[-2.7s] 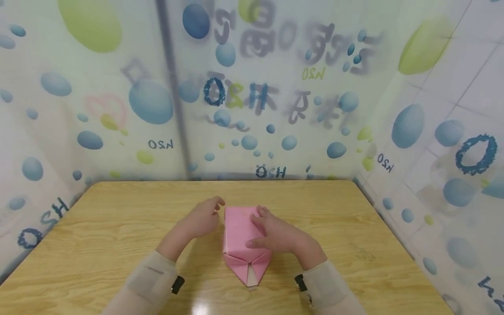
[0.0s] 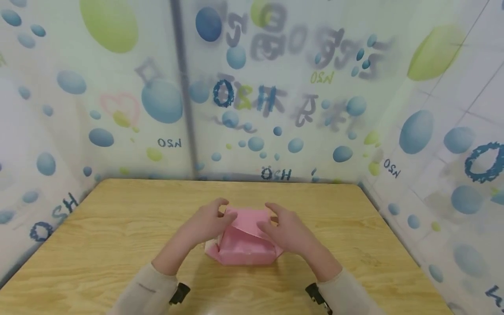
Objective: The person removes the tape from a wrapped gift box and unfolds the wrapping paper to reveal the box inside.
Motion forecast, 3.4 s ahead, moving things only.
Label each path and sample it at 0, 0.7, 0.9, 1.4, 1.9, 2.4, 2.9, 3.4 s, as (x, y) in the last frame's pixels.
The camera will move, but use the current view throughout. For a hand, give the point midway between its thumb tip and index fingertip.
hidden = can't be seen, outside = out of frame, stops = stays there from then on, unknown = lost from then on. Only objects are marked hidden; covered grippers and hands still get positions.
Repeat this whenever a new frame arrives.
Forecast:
pink wrapping paper: (246, 237) (247, 227) (247, 227) (247, 229) (247, 228) (249, 226) (250, 236) (254, 243)
left hand: (228, 208) (228, 181) (228, 195) (219, 208) (221, 215) (226, 210) (232, 212) (229, 257)
right hand: (256, 213) (248, 200) (253, 195) (261, 205) (263, 209) (272, 205) (263, 219) (279, 272)

